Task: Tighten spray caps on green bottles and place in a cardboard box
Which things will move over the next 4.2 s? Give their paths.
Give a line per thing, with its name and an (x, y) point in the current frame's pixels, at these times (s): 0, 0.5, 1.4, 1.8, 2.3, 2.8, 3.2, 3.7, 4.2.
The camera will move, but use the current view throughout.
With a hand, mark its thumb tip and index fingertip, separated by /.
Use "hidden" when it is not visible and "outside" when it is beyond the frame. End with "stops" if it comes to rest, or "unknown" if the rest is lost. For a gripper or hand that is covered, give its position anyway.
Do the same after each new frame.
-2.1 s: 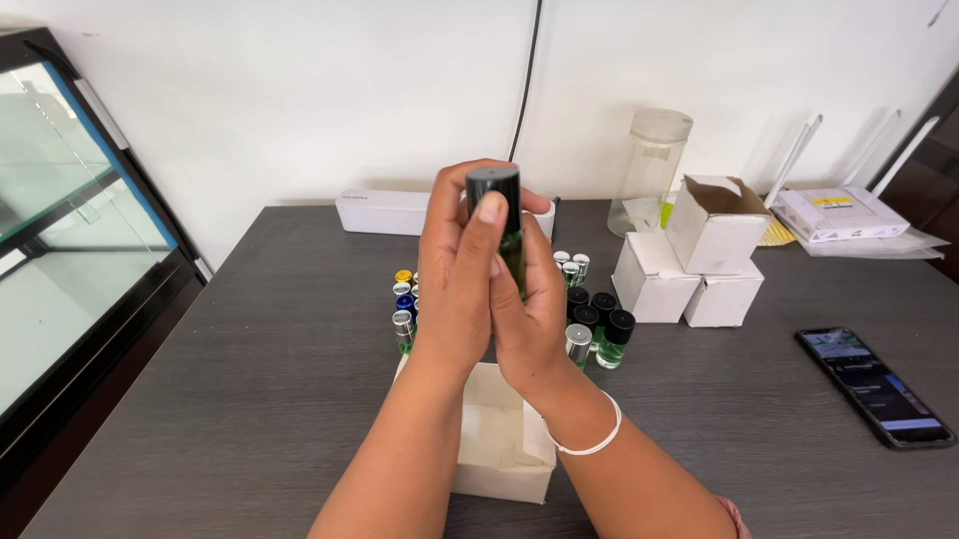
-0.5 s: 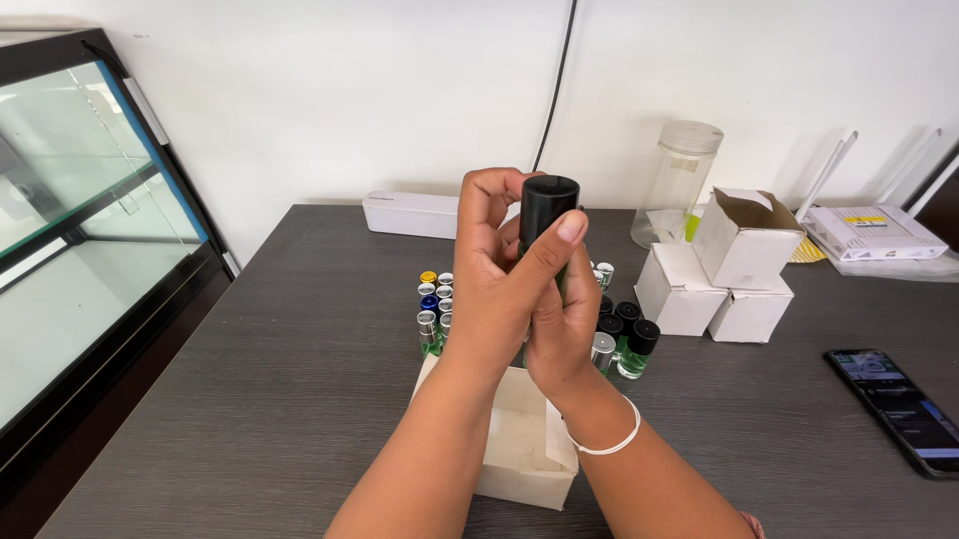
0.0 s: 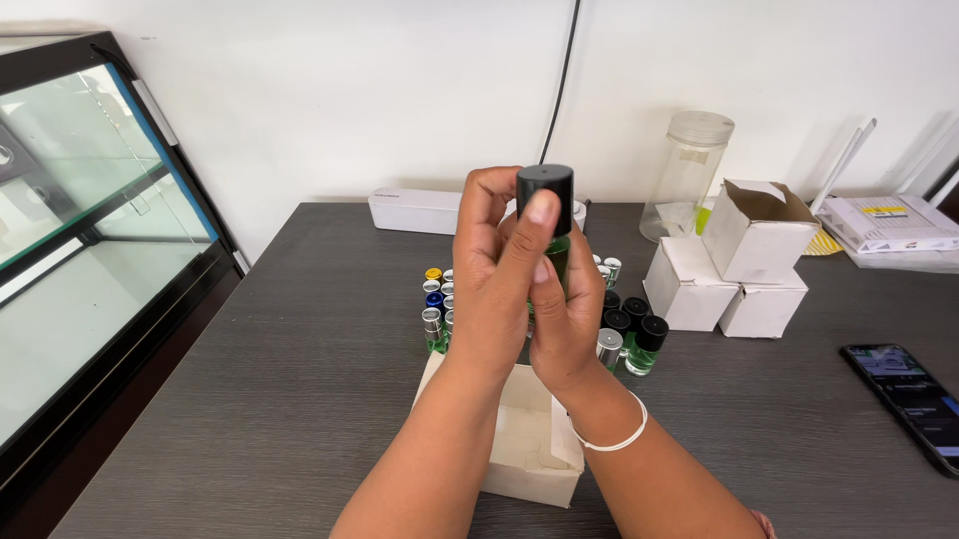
green glass spray bottle: (551, 262) (553, 262) (548, 262) (554, 257) (547, 273) (521, 264) (496, 235) (507, 236) (526, 235)
black bottle cap: (544, 196) (538, 184) (509, 198) (497, 203) (508, 206) (473, 214) (447, 221) (455, 223) (476, 223)
left hand: (542, 203)/(535, 190) (522, 199)/(536, 173) (499, 195)/(510, 165) (554, 202)/(587, 209) (556, 208)/(585, 238) (514, 198)/(541, 216) (495, 183)/(510, 188) (512, 187)/(529, 187) (531, 193)/(539, 193)
right hand: (546, 259)/(525, 238) (538, 262)/(520, 243) (535, 250)/(520, 245) (551, 257)/(531, 251) (557, 255)/(532, 315) (548, 249)/(507, 316) (483, 255)/(484, 239) (541, 238)/(483, 230) (560, 223)/(495, 250)

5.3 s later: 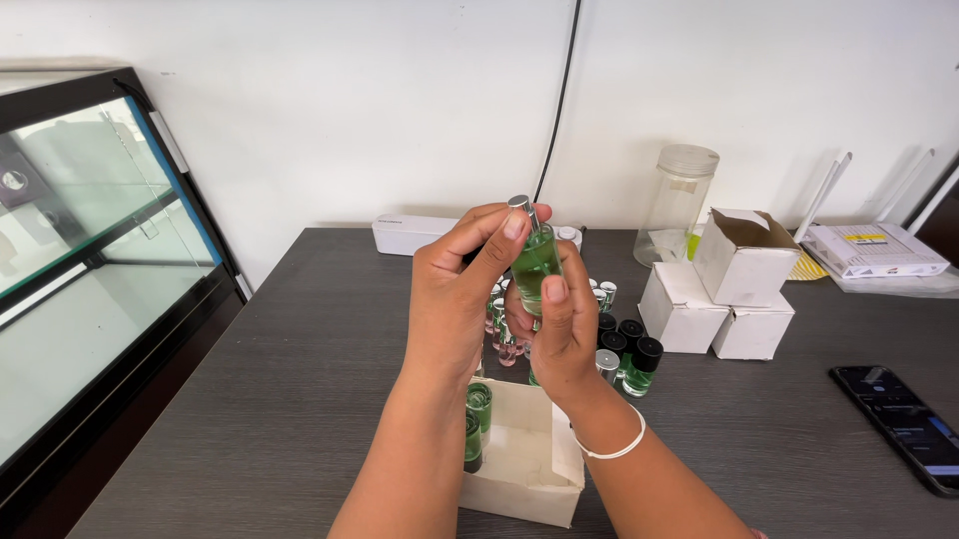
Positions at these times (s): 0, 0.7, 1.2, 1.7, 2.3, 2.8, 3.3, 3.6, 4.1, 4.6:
green glass spray bottle: (535, 262) (513, 243) (531, 254) (528, 261) (508, 254) (521, 252) (516, 254) (507, 258) (570, 268) (609, 253)
left hand: (527, 221)/(543, 221) (509, 208)/(511, 206) (539, 219)/(542, 216) (528, 221)/(537, 221) (502, 214)/(505, 212) (518, 216)/(531, 222) (508, 216)/(521, 225) (513, 213)/(522, 221) (513, 231)/(521, 227) outside
right hand: (555, 277)/(515, 255) (497, 271)/(524, 238) (534, 281)/(532, 245) (563, 267)/(506, 245) (489, 287)/(515, 244) (521, 282)/(511, 256) (542, 270)/(492, 249) (533, 271)/(481, 242) (591, 235)/(541, 230) (632, 223)/(619, 208)

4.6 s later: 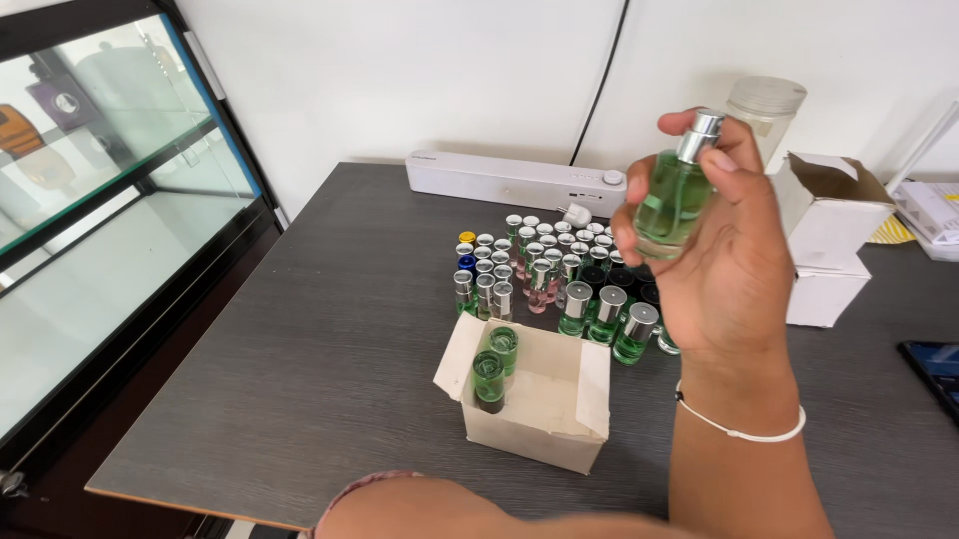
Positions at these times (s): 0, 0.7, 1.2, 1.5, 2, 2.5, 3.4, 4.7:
green glass spray bottle: (674, 195) (638, 204) (614, 210) (650, 213) (617, 197) (624, 199) (638, 215) (639, 193)
black bottle cap: hidden hidden (571, 248) (570, 257) (565, 249) (560, 241) (578, 267) (564, 249)
left hand: outside (653, 239)/(629, 249) (640, 243)/(589, 228) (649, 260)/(639, 249) (629, 236)/(588, 218) (637, 241)/(579, 213) (653, 252)/(648, 253) (638, 223)/(649, 188)
right hand: (709, 158)/(693, 140) (662, 156)/(617, 154) (634, 163)/(595, 168) (687, 174)/(658, 167) (653, 159)/(628, 157) (661, 162)/(638, 170) (675, 166)/(639, 172) (682, 159)/(660, 150)

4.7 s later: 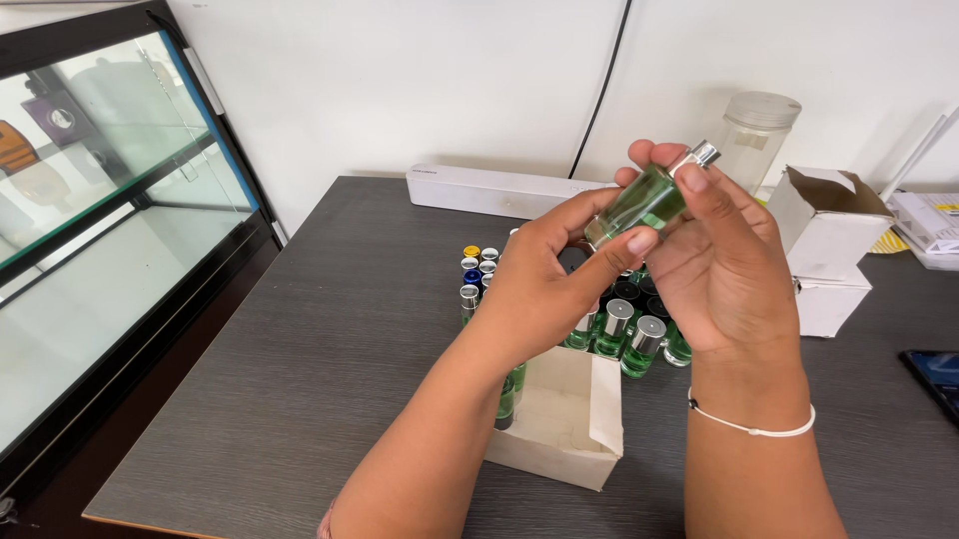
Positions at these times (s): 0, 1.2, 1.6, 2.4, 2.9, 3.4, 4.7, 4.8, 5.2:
green glass spray bottle: (644, 205) (617, 210) (627, 236) (626, 227) (619, 220) (628, 229) (629, 238) (631, 239) (622, 214)
black bottle cap: (572, 260) (562, 261) (567, 301) (566, 302) (561, 267) (559, 306) (562, 299) (562, 302) (554, 292)
left hand: (645, 235)/(654, 201) (633, 232)/(638, 211) (622, 227)/(650, 252) (638, 247)/(654, 214) (636, 242)/(647, 211) (627, 235)/(650, 197) (627, 227)/(647, 242) (628, 241)/(665, 239) (620, 243)/(638, 233)
right hand: (686, 173)/(663, 164) (654, 176)/(623, 174) (673, 178)/(633, 179) (670, 183)/(631, 183) (663, 179)/(626, 183) (679, 174)/(629, 184) (666, 184)/(636, 195) (671, 184)/(636, 195) (648, 178)/(619, 198)

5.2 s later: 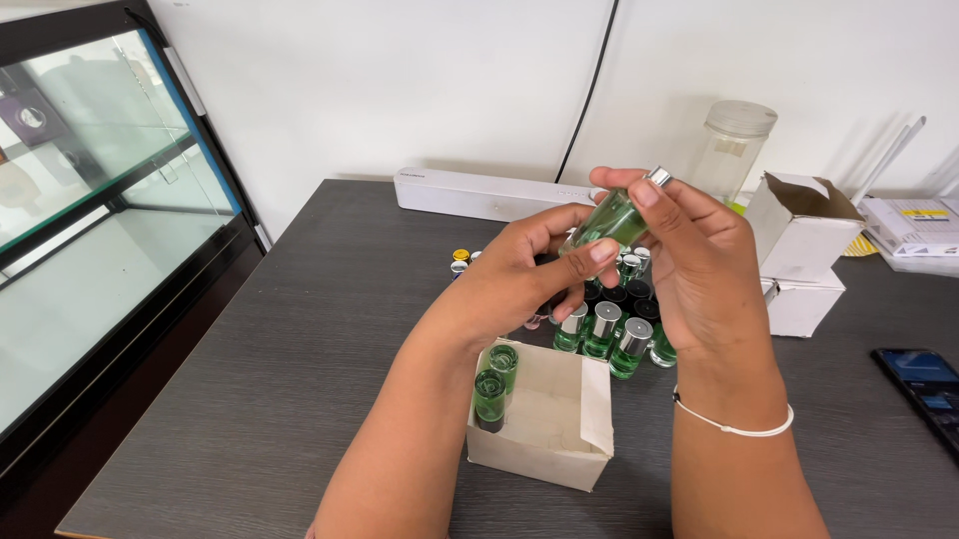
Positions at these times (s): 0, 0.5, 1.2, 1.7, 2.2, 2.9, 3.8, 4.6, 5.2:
green glass spray bottle: (614, 220) (613, 215) (629, 244) (618, 226) (621, 240) stops
black bottle cap: (548, 296) (558, 265) (580, 314) (570, 273) (563, 295) (563, 295) (563, 304) (551, 299) (547, 304)
left hand: (613, 249)/(629, 239) (621, 244)/(615, 196) (629, 237)/(663, 280) (645, 247)/(626, 247) (614, 214)/(640, 262) (612, 226)/(637, 254) (611, 242)/(651, 272) (612, 240)/(636, 242) (611, 254)/(630, 249)
right hand: (640, 185)/(611, 204) (646, 177)/(622, 175) (661, 195)/(625, 195) (648, 189)/(621, 185) (655, 196)/(627, 196) (647, 193)/(619, 190) (655, 196)/(619, 203) stops

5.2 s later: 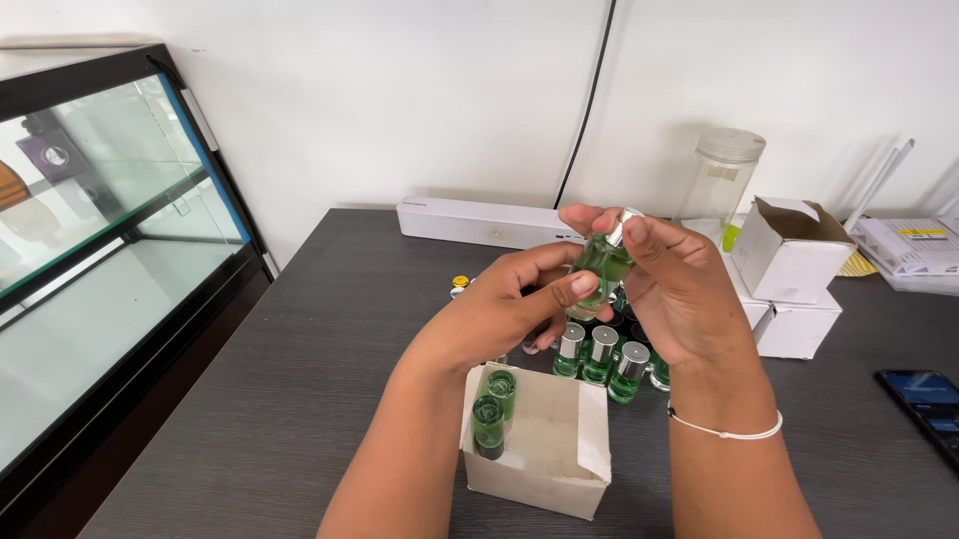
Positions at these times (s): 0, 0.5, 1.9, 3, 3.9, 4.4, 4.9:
green glass spray bottle: (601, 266) (589, 246) (586, 251) (586, 256) (618, 269) (605, 251) (602, 255)
black bottle cap: (535, 328) (539, 285) (532, 294) (534, 295) (557, 338) (549, 302) (551, 296)
left hand: (594, 279)/(614, 274) (597, 265)/(582, 230) (594, 276)/(584, 264) (604, 279)/(600, 267) (605, 288)/(642, 256) (606, 276)/(611, 232) (618, 283)/(601, 244)
right hand: (629, 222)/(600, 234) (607, 212)/(588, 209) (615, 215)/(584, 212) (605, 221)/(581, 216) (654, 221)/(613, 234) (642, 207)/(607, 216) (627, 212)/(597, 211)

